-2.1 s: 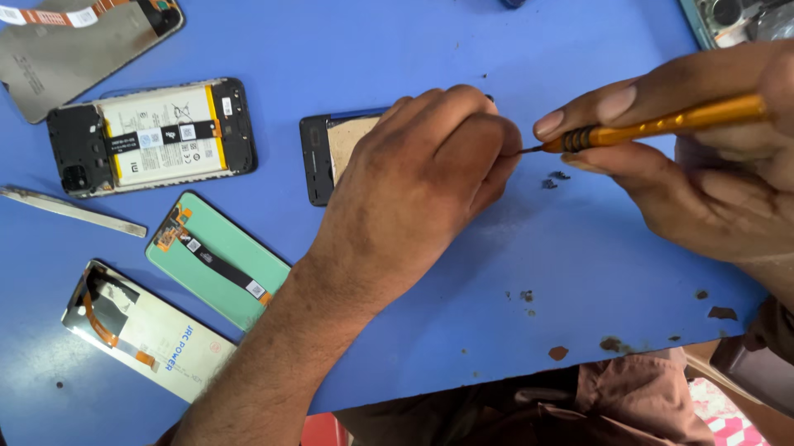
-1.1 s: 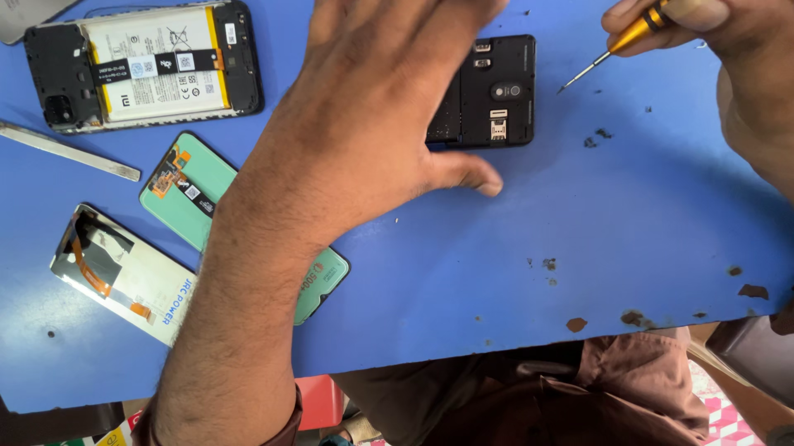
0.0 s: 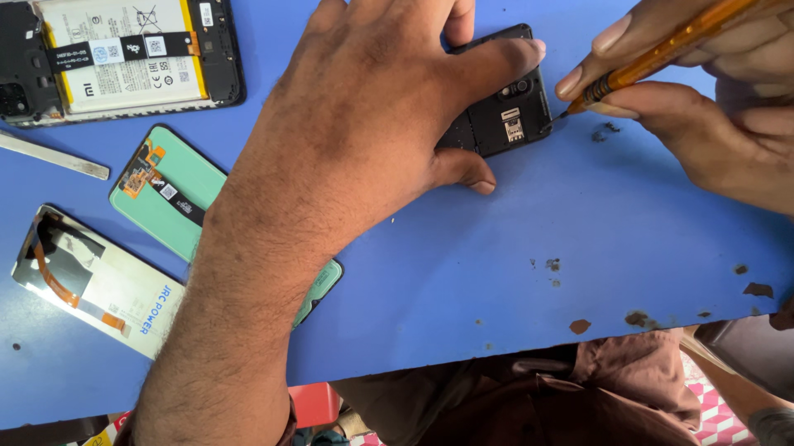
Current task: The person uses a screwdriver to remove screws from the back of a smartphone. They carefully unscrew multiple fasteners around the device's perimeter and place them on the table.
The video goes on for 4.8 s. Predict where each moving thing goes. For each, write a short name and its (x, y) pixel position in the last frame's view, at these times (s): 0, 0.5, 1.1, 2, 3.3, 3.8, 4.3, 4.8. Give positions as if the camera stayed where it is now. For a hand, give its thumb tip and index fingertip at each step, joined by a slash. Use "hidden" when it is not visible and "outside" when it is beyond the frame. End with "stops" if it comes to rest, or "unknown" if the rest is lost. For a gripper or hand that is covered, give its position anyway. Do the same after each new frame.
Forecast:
orange precision screwdriver: (658, 57) (665, 66) (651, 88) (654, 77) (629, 85) (635, 96) (683, 79) (679, 88)
black smartphone without back cover: (486, 118) (485, 117) (486, 116) (489, 117) (484, 117) (497, 124) (527, 125) (509, 132)
left hand: (487, 193)/(521, 57) (487, 187)/(521, 53) (507, 163)/(524, 48) (507, 164)/(519, 51) (498, 164)/(520, 53) (508, 176)/(531, 61) (523, 158)/(564, 67) (518, 160)/(559, 77)
right hand: (619, 97)/(613, 54) (609, 103)/(598, 73) (590, 116)/(584, 71) (594, 108)/(592, 60) (587, 96)/(589, 45) (591, 129)/(636, 30) (625, 108)/(730, 26) (621, 115)/(712, 32)

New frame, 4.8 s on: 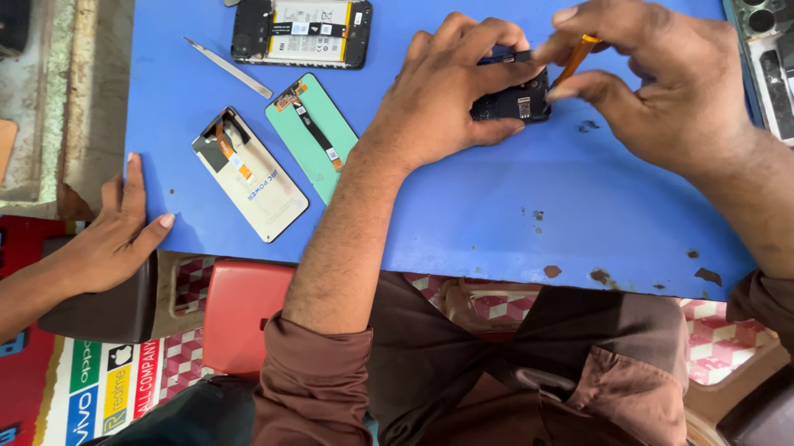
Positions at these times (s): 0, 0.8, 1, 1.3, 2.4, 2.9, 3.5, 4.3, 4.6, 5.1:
orange precision screwdriver: (577, 57) (559, 39) (542, 48) (537, 56) (552, 57) (552, 72) (557, 61) (554, 88) (559, 51) (552, 70)
black smartphone without back cover: (499, 104) (491, 97) (489, 93) (484, 90) (485, 98) (486, 96) (486, 93) (484, 98) (485, 98) (493, 93)
left hand: (512, 139)/(537, 77) (505, 133)/(517, 69) (498, 135)/(518, 62) (483, 138)/(522, 59) (484, 149)/(519, 67) (484, 146)/(519, 65) (486, 145)/(520, 61) (468, 148)/(506, 69) (457, 148)/(499, 74) (500, 128)/(497, 79)
right hand: (554, 79)/(579, 20) (530, 72)/(554, 5) (526, 68)/outside (538, 75)/(533, 11) (548, 87)/(526, 6) (556, 85)/(522, 18) (548, 101)/(555, 11) (551, 80)/(543, 72) (542, 87)/outside (543, 85)/(536, 12)

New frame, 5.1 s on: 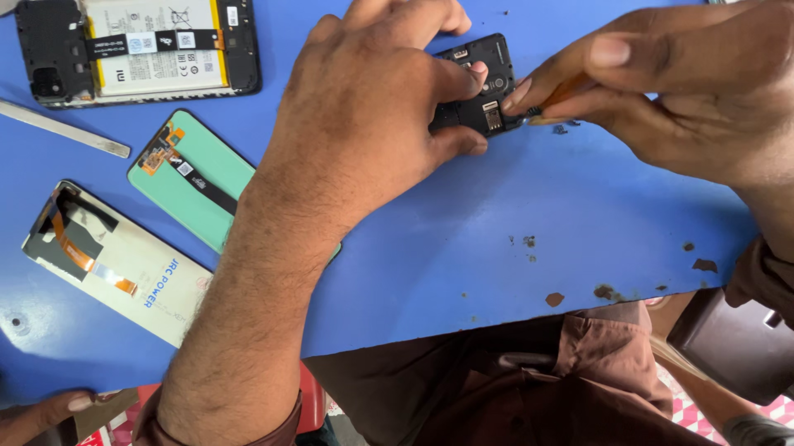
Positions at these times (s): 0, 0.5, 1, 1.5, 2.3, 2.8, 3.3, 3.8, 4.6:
orange precision screwdriver: (564, 93) (555, 92) (552, 106) (562, 79) (570, 82) (560, 104) (624, 26) (646, 51) (601, 69)
left hand: (482, 154)/(469, 90) (471, 145)/(457, 92) (473, 143)/(459, 95) (475, 148)/(460, 91) (475, 153)/(463, 93) (471, 164)/(471, 85) (479, 165)/(484, 79) (483, 167)/(499, 68) (477, 171)/(489, 74)
right hand: (539, 102)/(551, 19) (529, 114)/(546, 22) (553, 114)/(546, 80) (538, 106)/(540, 63) (528, 106)/(550, 76) (557, 99)/(541, 91) (608, 79)/(618, 35) (678, 0)/(647, 33) (629, 40)/(612, 40)

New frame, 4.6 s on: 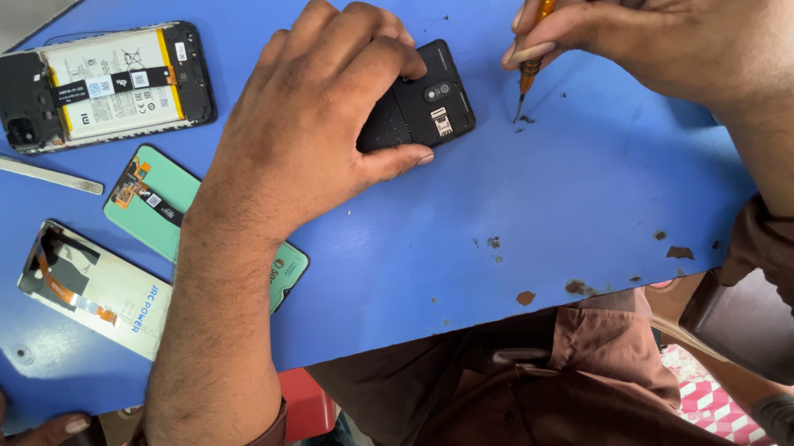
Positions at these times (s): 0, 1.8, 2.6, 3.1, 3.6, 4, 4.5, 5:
orange precision screwdriver: (533, 56) (542, 59) (533, 84) (537, 73) (506, 60) (475, 87) (477, 75) (482, 85)
black smartphone without back cover: (407, 111) (314, 140) (314, 140) (314, 140) (314, 140) (370, 115) (364, 119) (360, 122)
left hand: (422, 169)/(414, 74) (507, 141)/(486, 130) (499, 147)/(476, 141) (491, 150)/(470, 141) (394, 145)/(349, 59) (389, 166)/(359, 69) stops
right hand: (554, 25)/(540, 25) (603, 5)/(568, 36) (572, 48)/(557, 76) (556, 75)/(534, 81) (529, 76)/(510, 80) (508, 75)/(490, 77) (490, 91)/(473, 101) (471, 109)/(460, 108)

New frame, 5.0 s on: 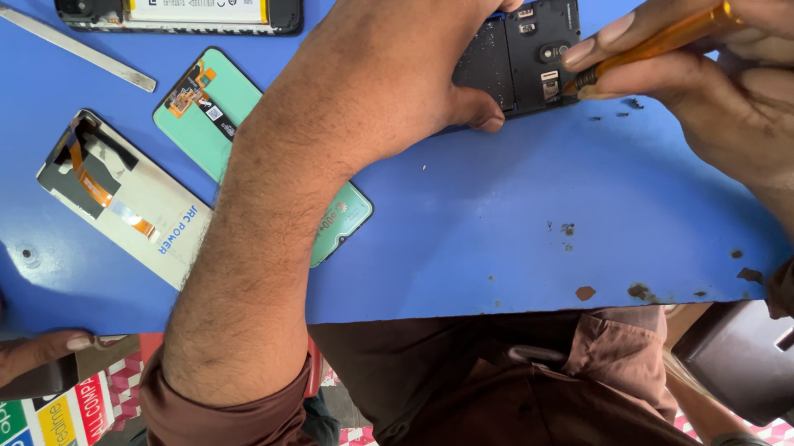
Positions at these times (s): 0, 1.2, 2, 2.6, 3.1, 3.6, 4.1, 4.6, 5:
orange precision screwdriver: (645, 50) (646, 40) (627, 67) (625, 59) (634, 59) (635, 52) (619, 51) (621, 48) (604, 62)
left hand: (501, 129)/(516, 1) (506, 128)/outside (501, 128)/(517, 2) (498, 127)/(512, 7) (497, 126)/outside (515, 129)/outside (510, 126)/(532, 8) (508, 124)/(526, 13) (508, 125)/(526, 3)
right hand: (618, 76)/(607, 72) (604, 88)/(608, 62) (600, 85)/outside (579, 103)/outside (581, 91)/outside (588, 98)/outside (582, 90)/outside (590, 87)/outside (570, 117)/(678, 12)

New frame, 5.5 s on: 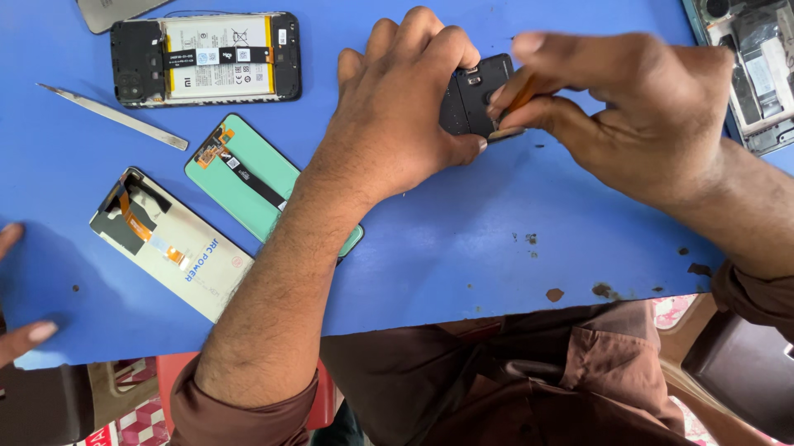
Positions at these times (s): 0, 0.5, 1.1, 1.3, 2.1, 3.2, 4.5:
orange precision screwdriver: (521, 97) (526, 101) (531, 89) (515, 112) (528, 103) hidden hidden
black smartphone without back cover: (463, 107) (463, 105) (461, 103) (458, 105) (463, 102) (461, 106) (400, 124)
left hand: (473, 158)/(472, 70) (469, 159)/(472, 71) (470, 159)/(469, 66) (469, 159)/(470, 66) (470, 163)/(468, 71) (481, 157)/(478, 71) (429, 140)/(440, 46)
right hand: (500, 121)/(527, 52) (501, 129)/(545, 60) (507, 129)/(556, 53) (506, 133)/(530, 68) (508, 132)/(543, 70) (499, 146)/(510, 93) (559, 156)/(600, 95)

